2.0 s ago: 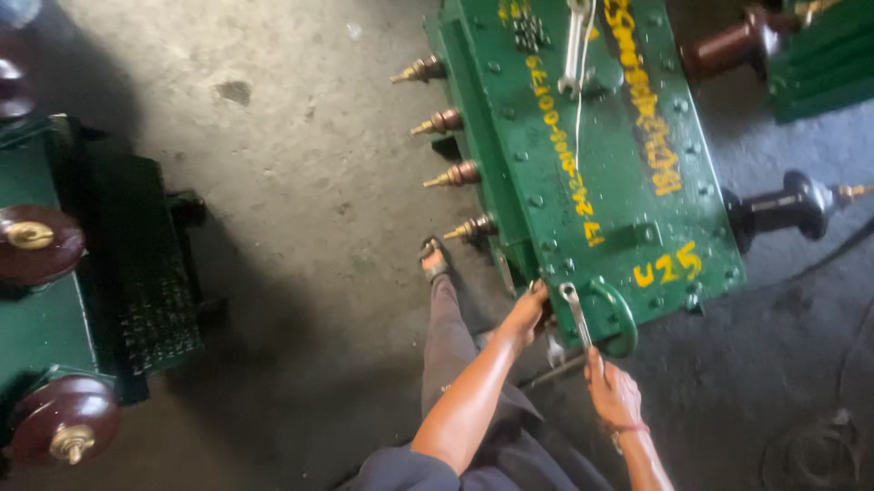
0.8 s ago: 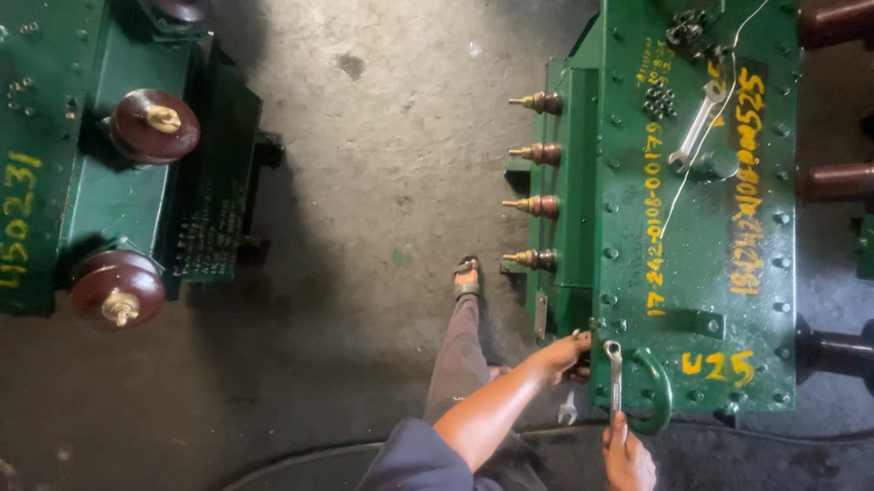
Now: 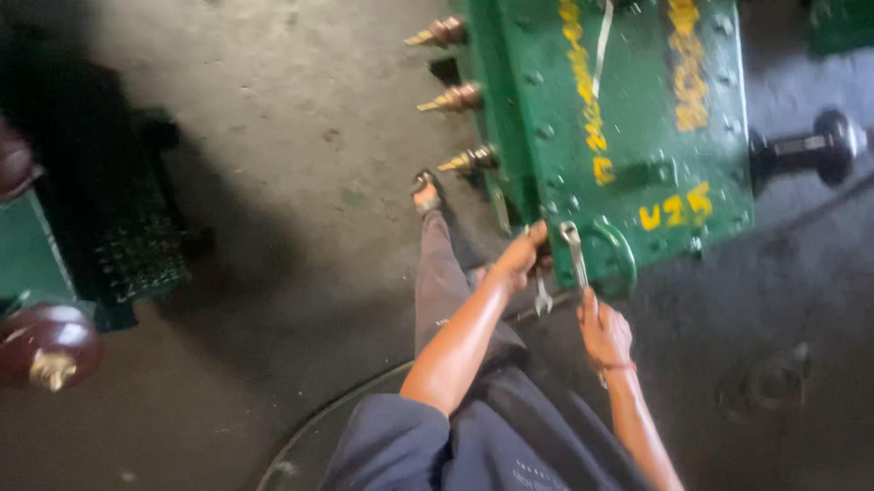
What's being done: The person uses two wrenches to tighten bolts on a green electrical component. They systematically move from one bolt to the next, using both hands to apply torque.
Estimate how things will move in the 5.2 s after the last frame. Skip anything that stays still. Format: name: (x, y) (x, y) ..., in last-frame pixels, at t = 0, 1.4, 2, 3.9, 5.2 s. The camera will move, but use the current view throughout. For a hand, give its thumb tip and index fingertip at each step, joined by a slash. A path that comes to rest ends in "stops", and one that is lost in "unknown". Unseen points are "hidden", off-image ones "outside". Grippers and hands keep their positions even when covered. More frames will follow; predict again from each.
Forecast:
long silver ring wrench: (586, 293) (576, 300) (574, 302) (564, 335) (579, 368)
silver open-end wrench: (541, 286) (536, 294) (543, 301) hidden (509, 326)
right hand: (588, 293)/(580, 320) (582, 303)/(574, 332) (581, 306)/(572, 334) (574, 341)/(568, 362) (584, 373)/(572, 394)

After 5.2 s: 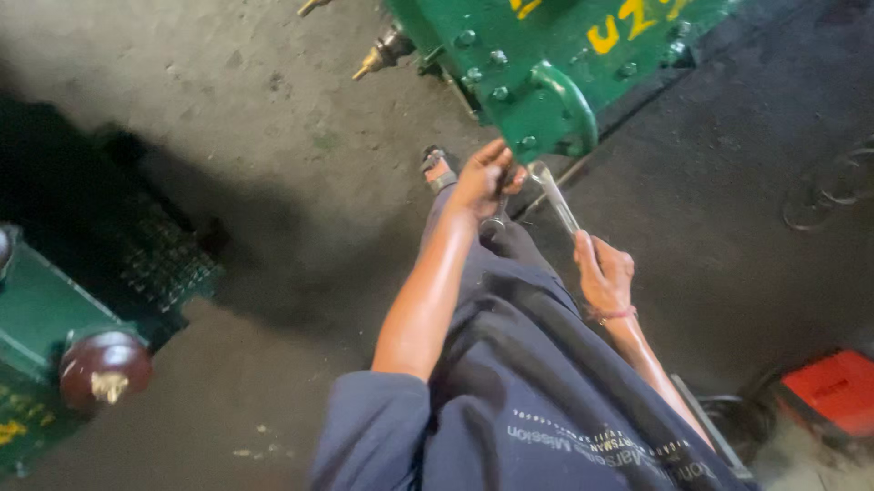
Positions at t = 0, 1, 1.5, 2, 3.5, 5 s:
long silver ring wrench: (576, 233) (571, 216) (547, 222) (581, 200) (558, 188) (591, 203)
left hand: (512, 150)/(524, 138) (531, 132)/(526, 129) (533, 134)/(527, 127) (523, 130)/(513, 125) (541, 115)/(534, 111) (543, 139)/(536, 136)
right hand: (581, 237)/(577, 262) (575, 203)/(593, 238) (566, 205)/(580, 241) (561, 197)/(580, 227) (581, 178)/(590, 199) (582, 182)/(598, 212)

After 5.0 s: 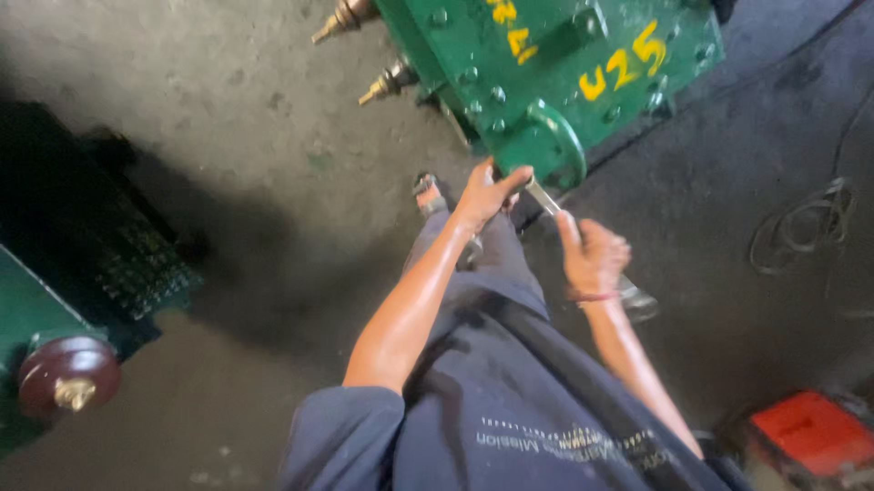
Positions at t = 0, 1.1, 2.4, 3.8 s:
long silver ring wrench: (574, 232) (598, 217) (584, 166) (577, 166)
silver open-end wrench: (477, 239) (484, 179) (533, 195) (523, 199)
left hand: (532, 172)/(525, 168) (497, 175)/(505, 169) (513, 136)/(525, 144) (511, 131)/(520, 149)
right hand: (565, 212)/(580, 240) (578, 207)/(598, 231) (581, 168)/(597, 184) (576, 166)/(591, 187)

